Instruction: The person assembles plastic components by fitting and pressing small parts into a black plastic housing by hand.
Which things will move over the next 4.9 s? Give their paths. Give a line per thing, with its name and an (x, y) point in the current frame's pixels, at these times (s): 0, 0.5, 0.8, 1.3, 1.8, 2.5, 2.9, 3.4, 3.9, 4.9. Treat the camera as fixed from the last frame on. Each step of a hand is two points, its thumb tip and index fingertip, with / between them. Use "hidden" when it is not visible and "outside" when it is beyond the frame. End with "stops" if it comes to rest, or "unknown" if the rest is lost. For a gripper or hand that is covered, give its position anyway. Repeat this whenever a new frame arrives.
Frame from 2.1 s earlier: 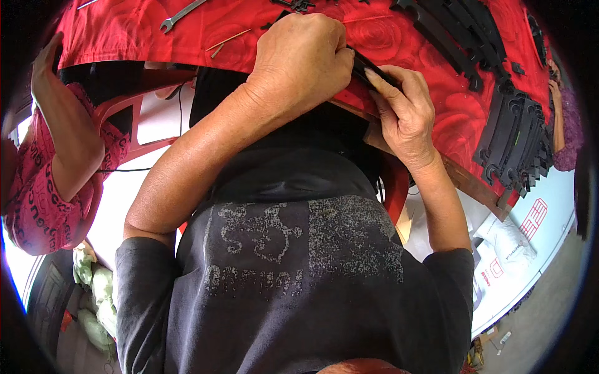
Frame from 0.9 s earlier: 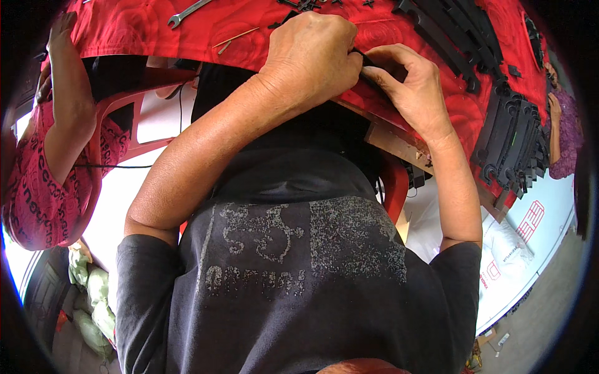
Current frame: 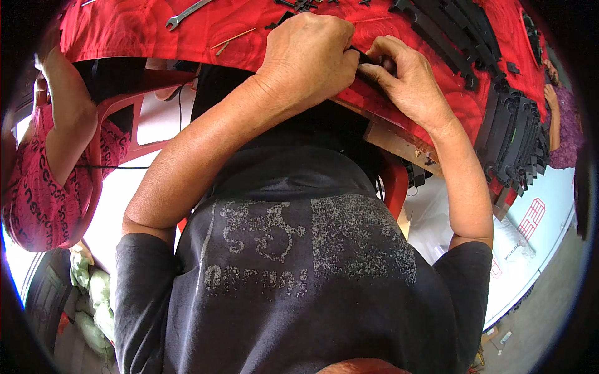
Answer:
right hand: (361, 67)/(371, 57) (356, 68)/(371, 62) (351, 69)/(370, 68) stops

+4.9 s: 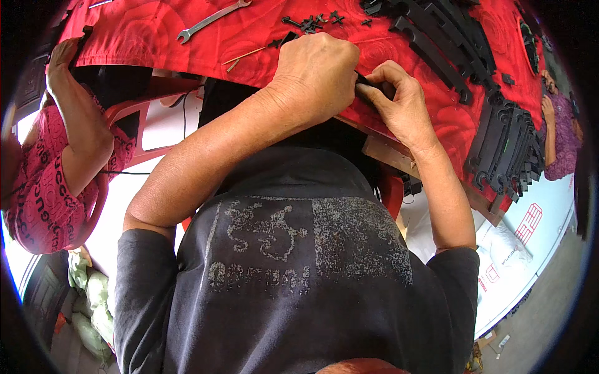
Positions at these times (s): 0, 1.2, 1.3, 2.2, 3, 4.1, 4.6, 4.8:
long black plastic housing: (359, 80) (341, 71) (342, 72) (347, 72) (342, 65) (343, 69) stops
left hand: (350, 72)/(332, 68) (322, 66)/(319, 59) (330, 68)/(325, 63) (335, 88)/(323, 87) (348, 96)/(333, 89) (344, 78)/(335, 75) (342, 79)/(331, 69) (342, 78)/(331, 69)

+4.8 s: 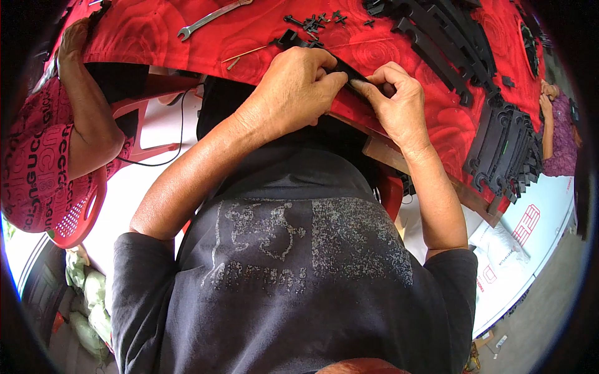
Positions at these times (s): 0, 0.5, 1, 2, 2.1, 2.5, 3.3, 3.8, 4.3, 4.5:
long black plastic housing: (346, 70) (347, 72) (348, 72) (352, 60) (352, 60) (352, 58) (359, 87) (363, 95) (362, 91) (363, 89)
left hand: (344, 79)/(333, 69) (343, 85)/(325, 78) (344, 86)/(327, 78) (351, 74)/(319, 37) (352, 76)/(320, 36) (350, 73)/(323, 28) (344, 93)/(351, 70) (332, 127)/(352, 108) (334, 128)/(359, 102) (336, 124)/(360, 97)
right hand: (353, 85)/(366, 85) (354, 85)/(366, 84) (355, 84)/(367, 83) (365, 84)/(367, 82) (364, 84)/(367, 79) (353, 85)/(353, 67) (385, 71)/(369, 74) (391, 73)/(377, 70) (383, 77)/(374, 80) (383, 77)/(373, 79)

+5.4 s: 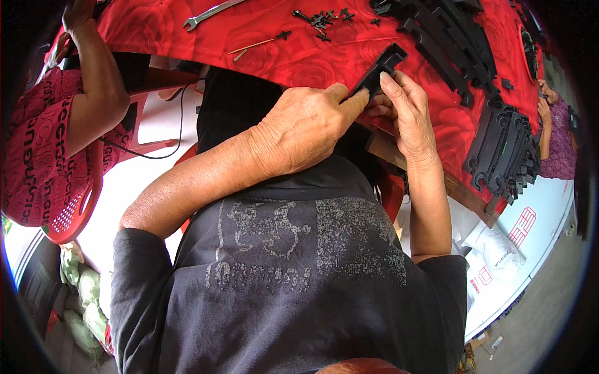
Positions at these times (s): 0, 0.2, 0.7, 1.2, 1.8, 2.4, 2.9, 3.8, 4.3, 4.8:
long black plastic housing: (367, 85) (367, 84) (367, 86) (365, 86) (363, 88) (360, 92) (368, 78) (372, 74) (365, 86) (365, 86)
left hand: (341, 120)/(362, 93) (344, 118)/(363, 91) (341, 117)/(365, 97) (337, 117)/(364, 97) (342, 115)/(364, 100) (343, 123)/(356, 107) (351, 102)/(368, 85) (352, 98)/(363, 84) (343, 107)/(356, 90) (335, 120)/(359, 93)

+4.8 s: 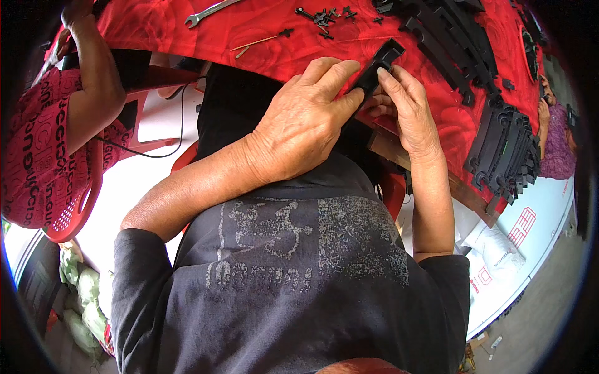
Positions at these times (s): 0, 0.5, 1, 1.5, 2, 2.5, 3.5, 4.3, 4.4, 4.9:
left hand: (337, 118)/(361, 91) (343, 112)/(360, 91) (345, 112)/(353, 100) (352, 99)/(364, 88) (344, 111)/(356, 104) (345, 109)/(356, 101) (335, 128)/(354, 110) (334, 131)/(349, 110) (332, 131)/(345, 111) (347, 121)/(353, 109)

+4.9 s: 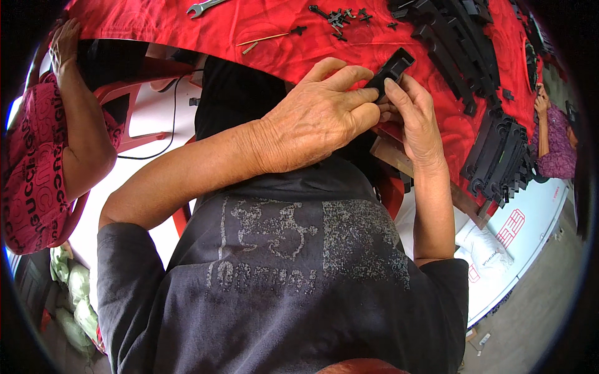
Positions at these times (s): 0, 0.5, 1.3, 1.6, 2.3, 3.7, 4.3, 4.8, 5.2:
long black plastic housing: (378, 85) (377, 84) (375, 91) (375, 92) (374, 96) (367, 99) (367, 99) (369, 96) (377, 86)
left hand: (354, 128)/(361, 115) (349, 121)/(359, 112) (346, 124)/(365, 105) (343, 126)/(365, 106) (352, 105)/(369, 90) (344, 127)/(358, 113) (345, 124)/(357, 113) (343, 126)/(360, 111) (341, 122)/(373, 92)

